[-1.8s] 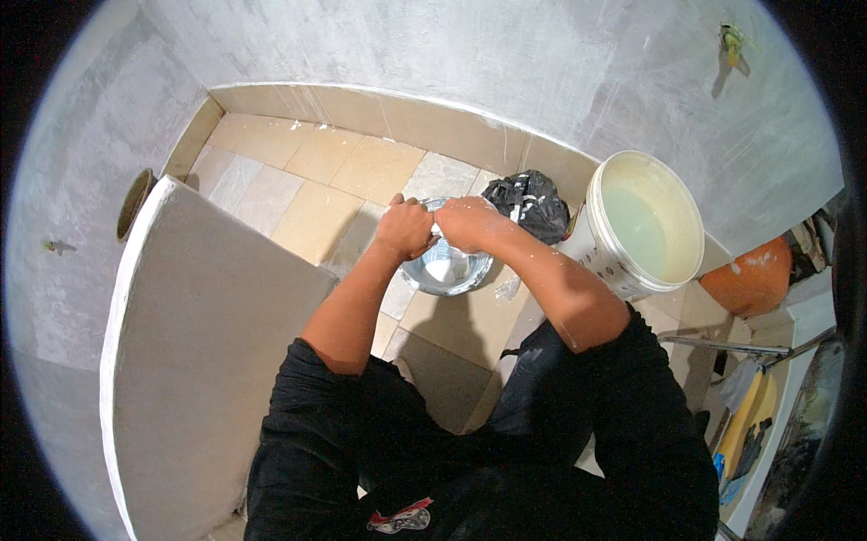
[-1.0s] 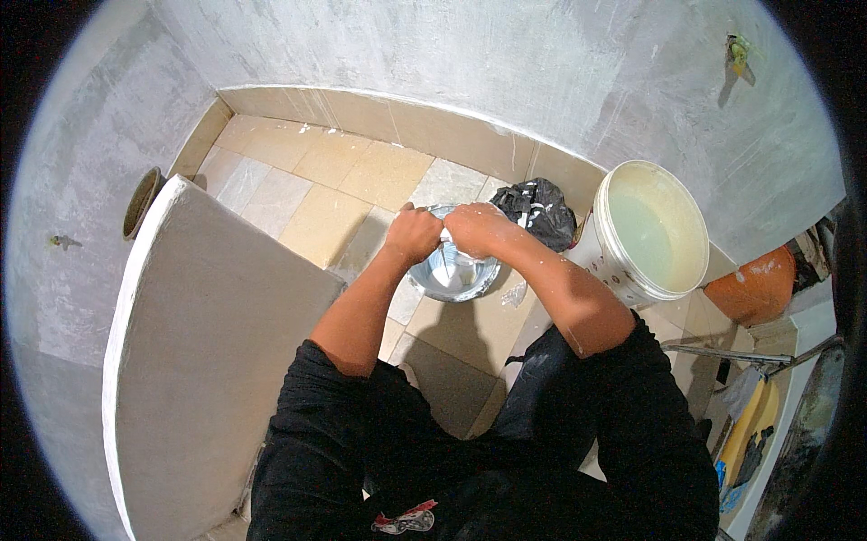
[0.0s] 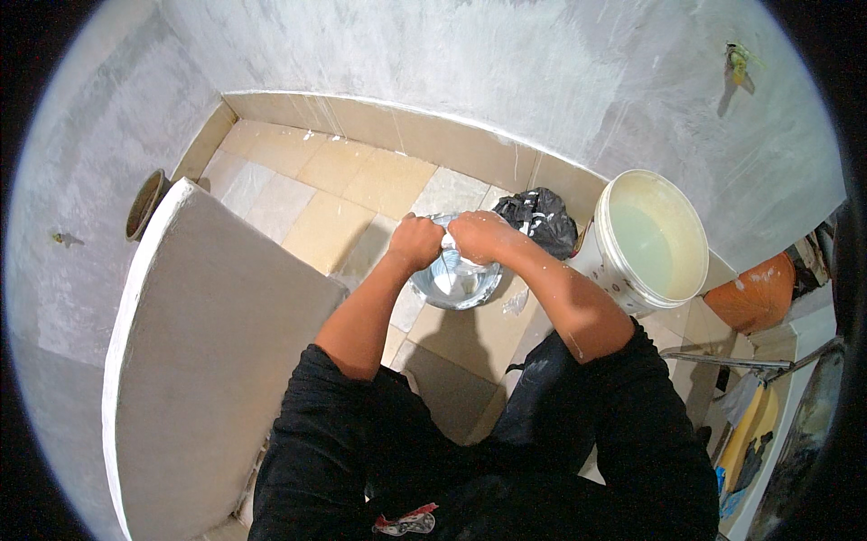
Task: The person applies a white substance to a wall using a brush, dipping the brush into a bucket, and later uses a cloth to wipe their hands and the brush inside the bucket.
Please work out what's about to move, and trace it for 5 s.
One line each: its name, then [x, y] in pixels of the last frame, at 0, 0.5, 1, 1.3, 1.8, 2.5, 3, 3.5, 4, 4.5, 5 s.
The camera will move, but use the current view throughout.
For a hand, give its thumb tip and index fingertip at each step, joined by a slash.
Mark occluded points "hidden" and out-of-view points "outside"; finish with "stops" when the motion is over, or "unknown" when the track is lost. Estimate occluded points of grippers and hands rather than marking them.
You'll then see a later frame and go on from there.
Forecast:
clear plastic bag of white paste: [448, 241] [453, 243] [453, 240] [452, 240] [453, 238] [471, 240] [468, 238] [465, 237] [465, 236] [471, 233] [472, 260]
left hand: [434, 245]/[429, 243] [435, 244]/[432, 244] [435, 242]/[431, 244] [435, 247]/[431, 244] [442, 248]/[431, 242] [458, 248]/[459, 225] [458, 247]/[458, 236] [452, 247]/[455, 236] [457, 246]/[460, 241] [436, 227]/[432, 210] [490, 274]/[461, 265]
right hand: [470, 245]/[467, 242] [472, 246]/[469, 243] [471, 243]/[470, 240] [471, 244]/[470, 241] [474, 244]/[472, 239] [471, 238]/[478, 233] [468, 234]/[478, 230] [463, 246]/[478, 237] [470, 240]/[473, 225] [470, 233]/[479, 231] [460, 241]/[463, 251]

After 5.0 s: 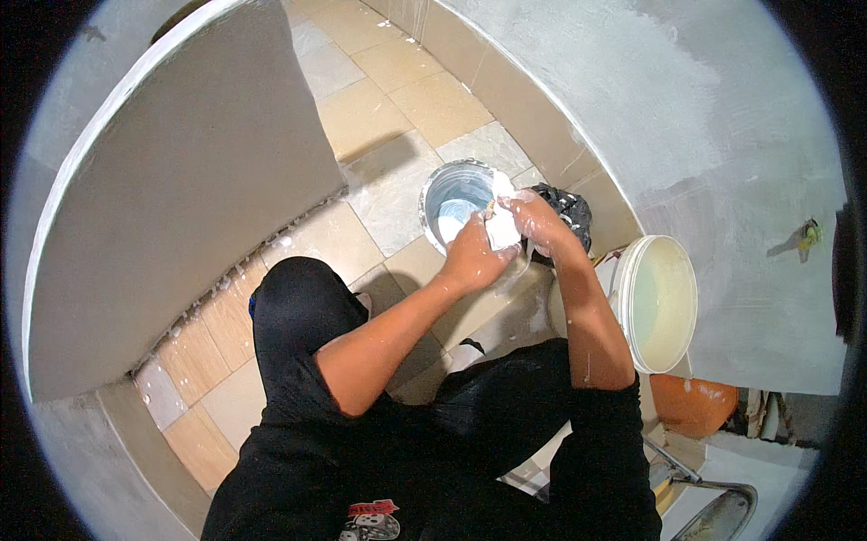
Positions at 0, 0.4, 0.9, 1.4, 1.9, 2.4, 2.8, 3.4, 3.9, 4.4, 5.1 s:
left hand: [514, 247]/[487, 222] [529, 247]/[508, 230] [519, 239]/[508, 232] [514, 250]/[506, 249] [505, 253]/[498, 255] [504, 252]/[495, 253] [504, 257]/[494, 258] [503, 243]/[499, 255] stops
right hand: [500, 199]/[495, 210] [506, 209]/[508, 213] [501, 199]/[497, 211] [500, 205]/[496, 217] [491, 211]/[493, 220] [488, 212]/[496, 216] [481, 210]/[491, 216] [502, 214]/[496, 214] [491, 218]/[490, 215] stops

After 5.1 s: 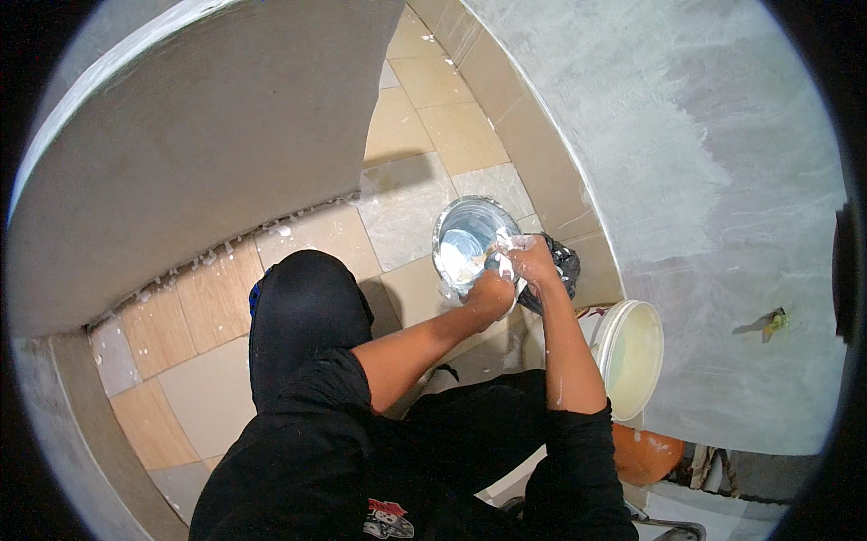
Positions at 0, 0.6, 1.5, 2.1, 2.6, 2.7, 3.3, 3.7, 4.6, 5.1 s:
left hand: [507, 270]/[501, 283] [512, 281]/[501, 289] [516, 267]/[517, 275] [507, 268]/[522, 282] [502, 263]/[507, 269] [504, 260]/[508, 269] [503, 272]/[499, 282] [499, 284]/[491, 291] stops
right hand: [499, 248]/[501, 251] [495, 242]/[496, 246] [515, 252]/[512, 252] [518, 251]/[518, 251] [503, 260]/[498, 261] [505, 257]/[499, 257] [501, 253]/[498, 254] [491, 251]/[491, 253] [486, 250]/[488, 251] [496, 241]/[500, 247]

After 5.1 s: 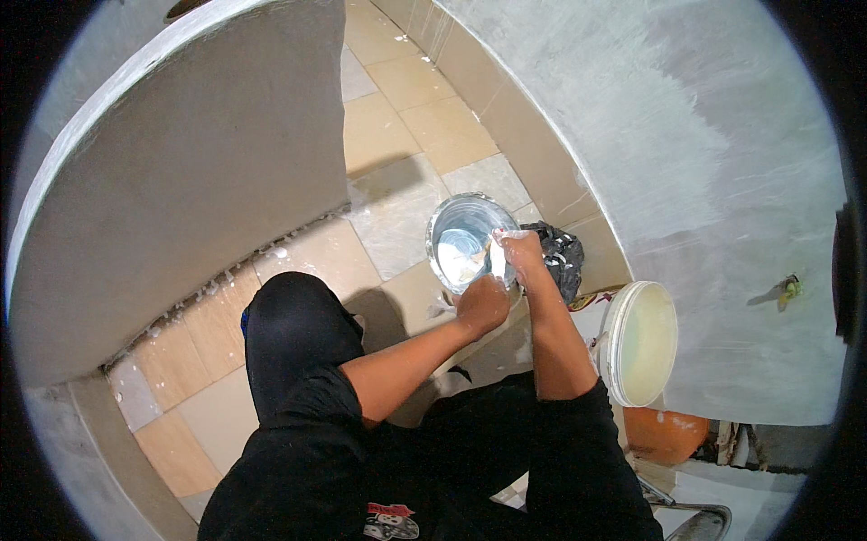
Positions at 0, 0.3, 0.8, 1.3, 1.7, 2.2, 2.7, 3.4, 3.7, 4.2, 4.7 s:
left hand: [500, 279]/[493, 288] [501, 288]/[495, 284] [492, 290]/[489, 288] [490, 296]/[486, 296] [486, 294]/[483, 297] [486, 299]/[482, 299] [492, 296]/[486, 300] [493, 274]/[499, 283] [495, 281]/[499, 289] [488, 291]/[487, 295] [489, 283]/[485, 292]
right hand: [495, 235]/[500, 241] [498, 255]/[503, 261] [489, 260]/[489, 265] [483, 255]/[489, 262] [480, 251]/[490, 257] [482, 250]/[493, 253] [481, 249]/[498, 248] [496, 260]/[492, 260] [492, 261]/[495, 262] [490, 255]/[499, 257] [483, 251]/[496, 252]

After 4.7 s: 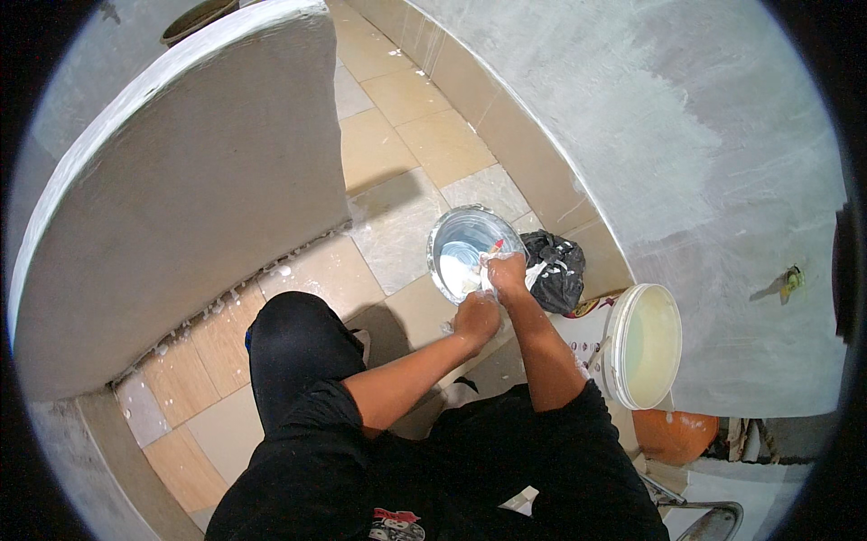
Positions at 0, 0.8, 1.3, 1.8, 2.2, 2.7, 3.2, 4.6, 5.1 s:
clear plastic bag of white paste: [486, 277] [506, 280] [492, 283] [542, 284] [555, 282] [548, 266] [548, 266] [520, 249] [534, 255]
small paint-smeared grey bucket: [474, 254] [474, 254] [474, 254] [474, 254] [474, 254] [463, 252] [490, 278] [471, 217] [473, 219]
left hand: [488, 293]/[484, 302] [500, 298]/[494, 306] [493, 316]/[484, 321] [538, 302]/[530, 307] [518, 305]/[514, 297] [436, 271]/[424, 269] [468, 278]/[465, 281] [446, 193]/[434, 179] [452, 189]/[443, 182]
right hand: [482, 262]/[494, 262] [501, 251]/[500, 252] [504, 263]/[507, 246] [540, 281]/[548, 289] [577, 281]/[582, 280] [577, 271]/[580, 266] [636, 311]/[638, 307] [505, 259]/[514, 250] [551, 251]/[556, 258]

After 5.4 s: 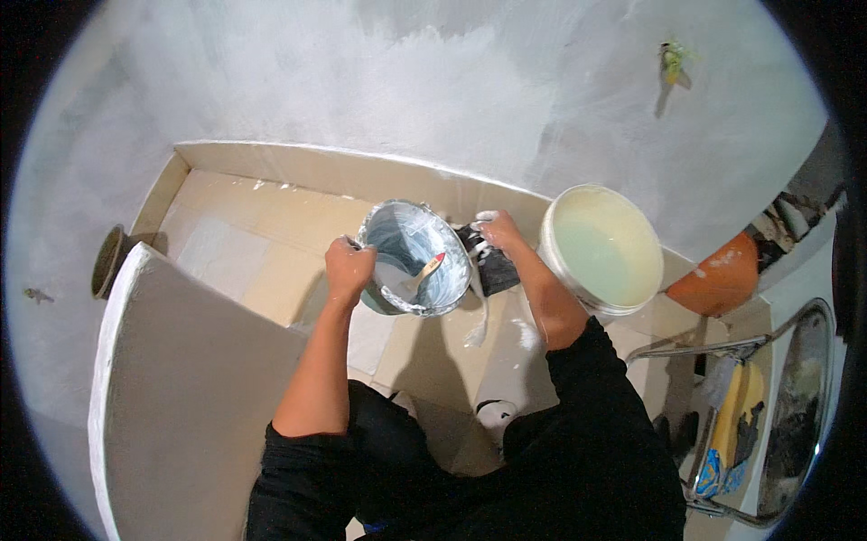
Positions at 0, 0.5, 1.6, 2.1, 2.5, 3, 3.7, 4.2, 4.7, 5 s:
wooden paintbrush with red tip: [425, 272] [425, 272] [425, 272] [425, 272] [425, 272] [423, 272] [436, 229] [443, 263] stops
left hand: [368, 251]/[360, 253] [384, 229]/[379, 225] [386, 236]/[386, 222] [382, 232]/[386, 219] [364, 238]/[371, 223] [367, 242]/[373, 223] [375, 239]/[378, 228] [377, 236]/[379, 230] [374, 239]/[376, 232] [381, 236]/[382, 231]
right hand: [475, 224]/[481, 221] [548, 230]/[546, 233] [525, 212]/[513, 218] [433, 191]/[426, 192] [452, 237]/[458, 231] [443, 270]/[437, 254] [470, 252]/[461, 239] [535, 204]/[529, 202] [520, 255]/[524, 252] [538, 246]/[540, 250]

